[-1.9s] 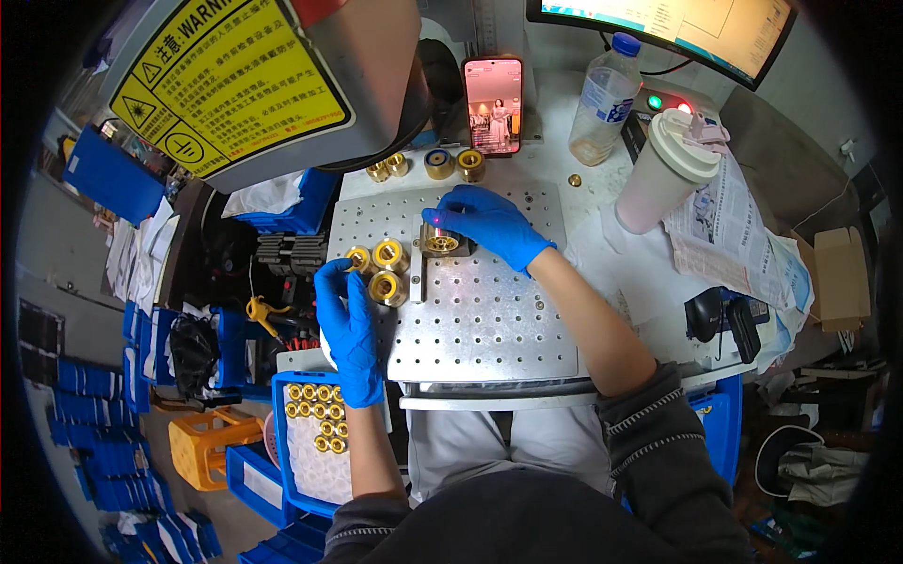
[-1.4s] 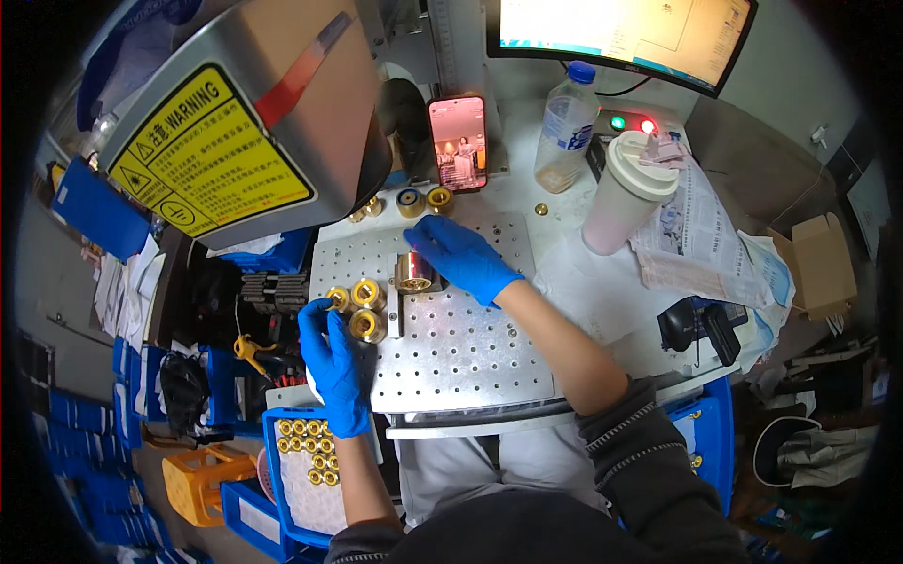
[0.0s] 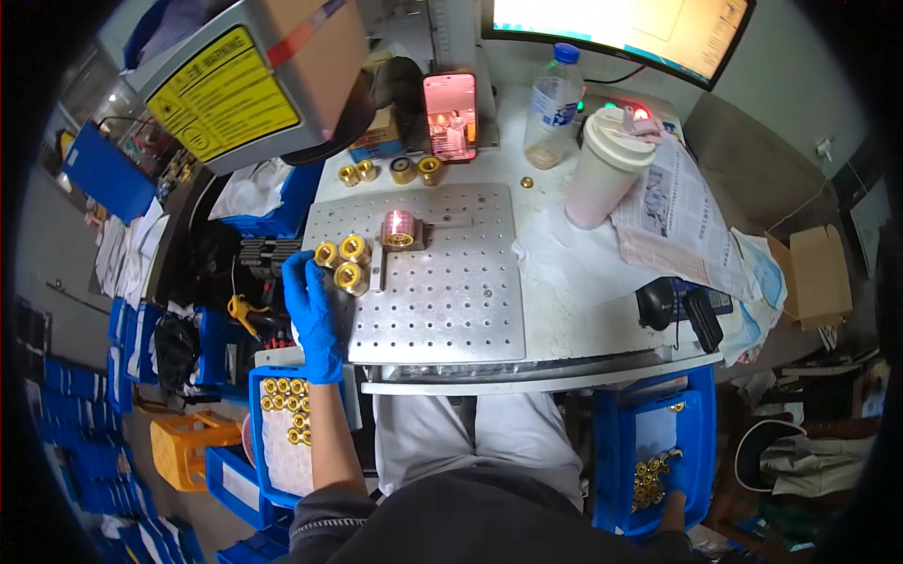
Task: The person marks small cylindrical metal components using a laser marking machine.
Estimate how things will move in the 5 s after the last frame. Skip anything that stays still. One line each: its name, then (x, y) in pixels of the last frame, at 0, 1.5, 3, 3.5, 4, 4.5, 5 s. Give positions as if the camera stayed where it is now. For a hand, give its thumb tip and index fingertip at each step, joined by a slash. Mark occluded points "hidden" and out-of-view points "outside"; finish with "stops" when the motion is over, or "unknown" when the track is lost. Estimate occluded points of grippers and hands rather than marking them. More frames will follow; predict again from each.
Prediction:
brass cylindrical fitting: (326, 255) (326, 255) (326, 255) (326, 255) (326, 255) (267, 331) (231, 385)
brass cylindrical fitting: (354, 250) (354, 250) (354, 250) (354, 250) (354, 250) (351, 258) (245, 382)
brass cylindrical fitting: (350, 278) (350, 278) (350, 278) (350, 278) (350, 278) (348, 278) (256, 390)
brass cylindrical fitting: (398, 230) (398, 230) (308, 286) (328, 285) (296, 332) (271, 371) (253, 404)
brass cylindrical fitting: hidden (438, 258) (401, 218) (395, 230) stops
left hand: (312, 266)/(314, 257) (325, 267)/(324, 256) (322, 303)/(302, 282) (333, 311)/(323, 288) (343, 284)/(348, 252) (346, 276)/(351, 257) (247, 397)/(244, 382)
right hand: (660, 465)/(670, 454) (443, 254)/(461, 251) (399, 202)/(400, 211) (398, 216)/(403, 223) (400, 205)/(403, 215) (436, 193)/(435, 207) (474, 171)/(468, 175)

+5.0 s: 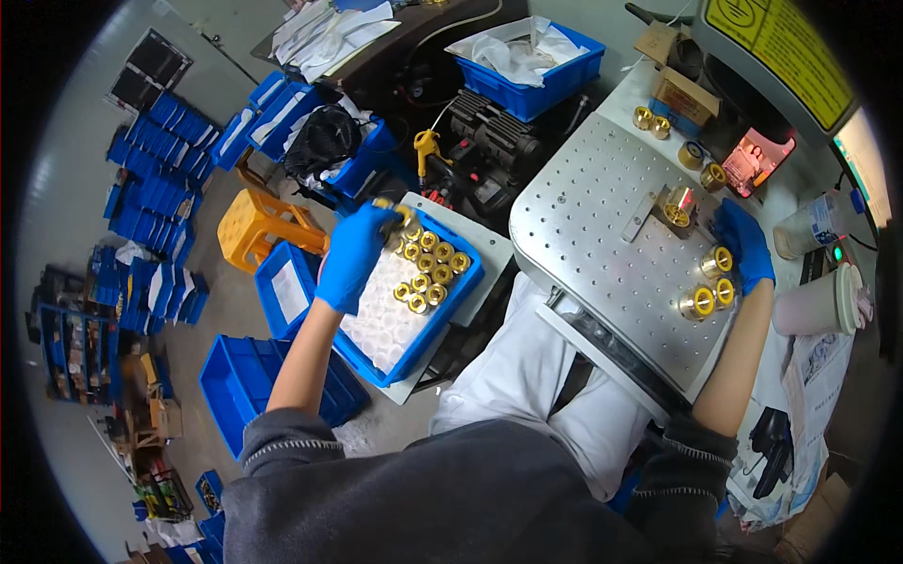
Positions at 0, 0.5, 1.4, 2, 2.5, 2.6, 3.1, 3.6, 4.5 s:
brass cylindrical fitting: (717, 261) (717, 261) (717, 261) (717, 261) (717, 261) (717, 261) (717, 261) (722, 260) (715, 194)
left hand: (390, 228)/(398, 213) (396, 272)/(396, 273) (619, 178)/(627, 154) (616, 182)/(621, 161) (604, 165)/(604, 148) (604, 163)/(604, 148) (614, 169)/(614, 155) (616, 173)/(616, 156) (623, 185)/(625, 166)
right hand: (728, 203)/(718, 200) (733, 216)/(724, 208) (713, 198)/(697, 211) (711, 202)/(697, 212) (708, 194)/(691, 206) (710, 192)/(692, 205) (711, 196)/(694, 206) (728, 244)/(719, 253) (701, 203)/(713, 175)

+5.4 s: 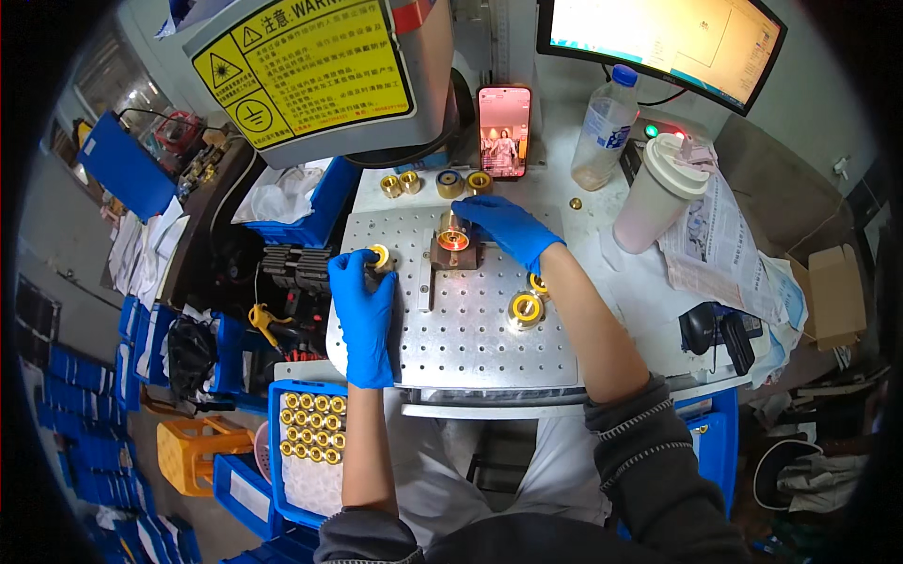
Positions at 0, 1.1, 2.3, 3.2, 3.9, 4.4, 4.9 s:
brass cylindrical fitting: (539, 282) (539, 282) (544, 281) (515, 214) (497, 216) stops
right hand: (455, 206)/(450, 218) (456, 219)/(448, 220) (531, 260)/(541, 271) (516, 184)/(504, 194) (495, 186)/(485, 193) stops

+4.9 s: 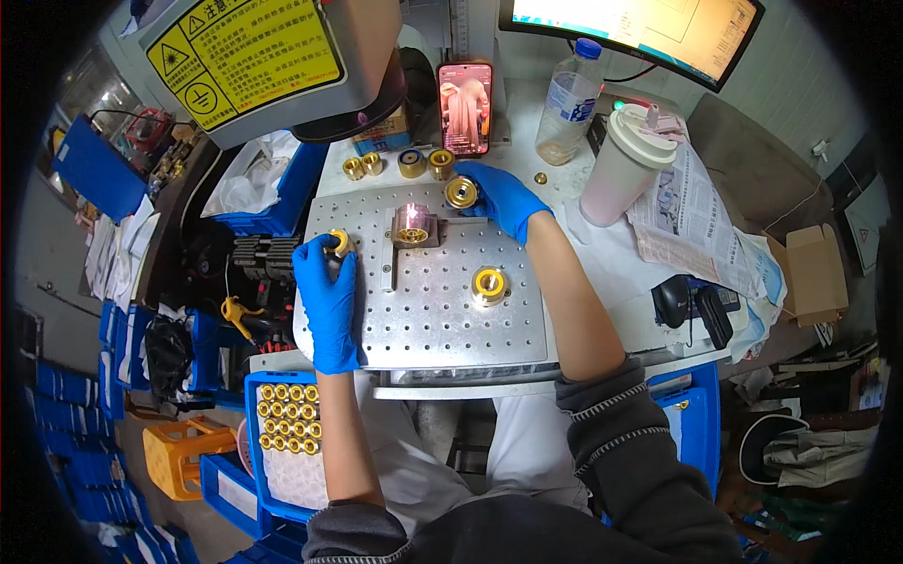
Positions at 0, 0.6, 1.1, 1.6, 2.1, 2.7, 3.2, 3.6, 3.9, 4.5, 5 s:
brass cylindrical fitting: (411, 226) (411, 226) (411, 226) (361, 226) (355, 237) stops
brass cylindrical fitting: (460, 193) (462, 192) (448, 181) (415, 203) (413, 225) stops
brass cylindrical fitting: (490, 285) (490, 285) (490, 285) (490, 285) (490, 285) (490, 285) (488, 285) (486, 262) (482, 257) (457, 179) (452, 179)
left hand: (349, 256)/(331, 237) (353, 256)/(326, 231) (388, 237)/(344, 197) (377, 236)/(353, 217) (369, 249)/(351, 232) (362, 245)/(342, 228) stops
right hand: (464, 165)/(452, 172) (466, 165)/(452, 168) (455, 153)/(443, 156) (421, 179)/(413, 189) (417, 202)/(413, 202) (449, 172)/(444, 186) (480, 255)/(488, 270) (483, 231)/(489, 247) (470, 238)/(482, 249) (460, 159)/(448, 155) (461, 162)/(447, 157)

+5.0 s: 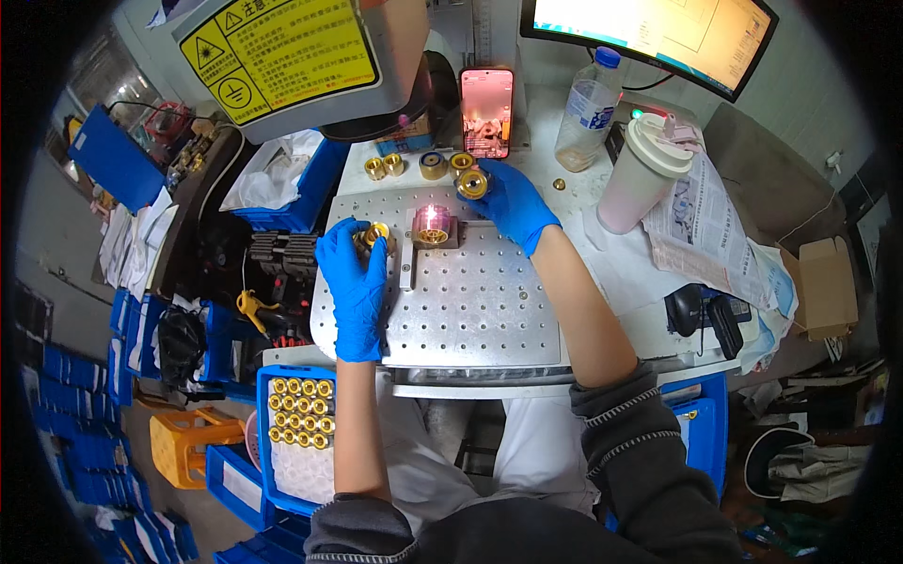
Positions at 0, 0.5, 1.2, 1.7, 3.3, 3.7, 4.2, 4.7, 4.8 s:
brass cylindrical fitting: (432, 226) (432, 226) (423, 224) (373, 267) stops
brass cylindrical fitting: (471, 183) (466, 185) (445, 193) (428, 224) stops
left hand: (381, 243)/(364, 228) (384, 243)/(366, 227) (426, 234)/(407, 205) (382, 290)/(365, 269) (300, 246)/(300, 237) (307, 241)/(307, 228) (308, 241)/(306, 228) (338, 260)/(343, 254) (333, 263)/(334, 254)
right hand: (480, 167)/(466, 161) (479, 162)/(465, 164) (455, 172)/(443, 172) (423, 198)/(427, 212) (438, 182)/(437, 194) (621, 403)/(627, 394) (662, 503)/(670, 489) (670, 497)/(672, 491) (687, 488)/(687, 484)

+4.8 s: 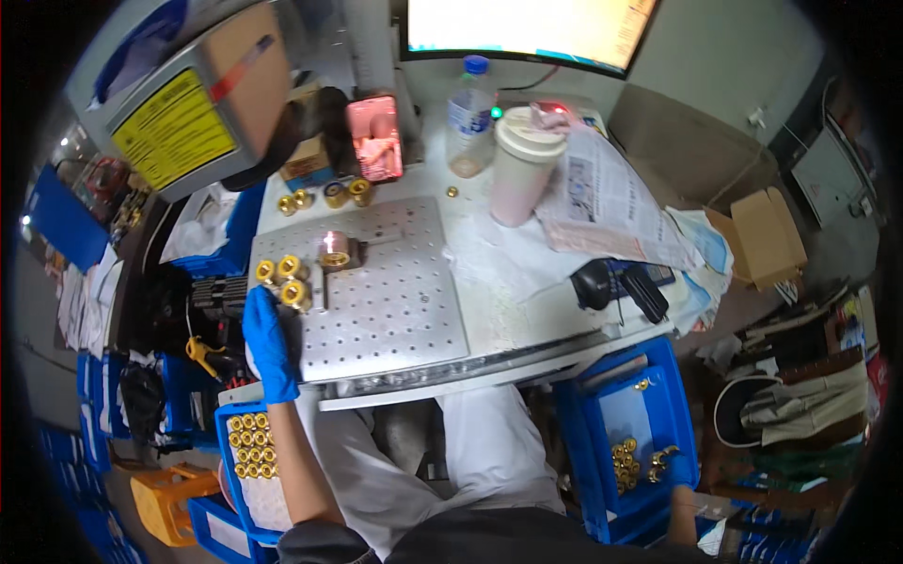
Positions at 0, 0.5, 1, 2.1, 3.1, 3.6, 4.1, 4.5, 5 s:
brass cylindrical fitting: (265, 272) (265, 272) (265, 272) (265, 272) (265, 272) (281, 293) (269, 292) (207, 366) hidden
brass cylindrical fitting: (291, 268) (291, 268) (291, 268) (291, 268) (291, 268) (266, 302) (245, 335) (230, 361) hidden
brass cylindrical fitting: (293, 293) (293, 293) (293, 293) (293, 293) (293, 293) (269, 329) (247, 363) (232, 388) (296, 486)
brass cylindrical fitting: (655, 467) (433, 310) (373, 304) (359, 204) (342, 247) stops
brass cylindrical fitting: (669, 451) (452, 274) (379, 277) (394, 258) stops
brass cylindrical fitting: (655, 478) (456, 337) (390, 309) stops
left hand: (262, 295)/(263, 287) (274, 288)/(277, 285) (280, 284)/(279, 278) (334, 255)/(317, 224) (297, 285)/(289, 263) (315, 264)/(310, 265) (303, 275)/(304, 271) (228, 383)/(225, 364) (298, 499)/(299, 489)
right hand: (661, 456)/(660, 452) (481, 332)/(466, 300) (405, 299)/(396, 278) (371, 217)/(363, 184) (347, 222)/(346, 226) (396, 164)/(387, 181) (403, 159)/(394, 172) (411, 163)/(404, 170) (419, 159)/(410, 164)

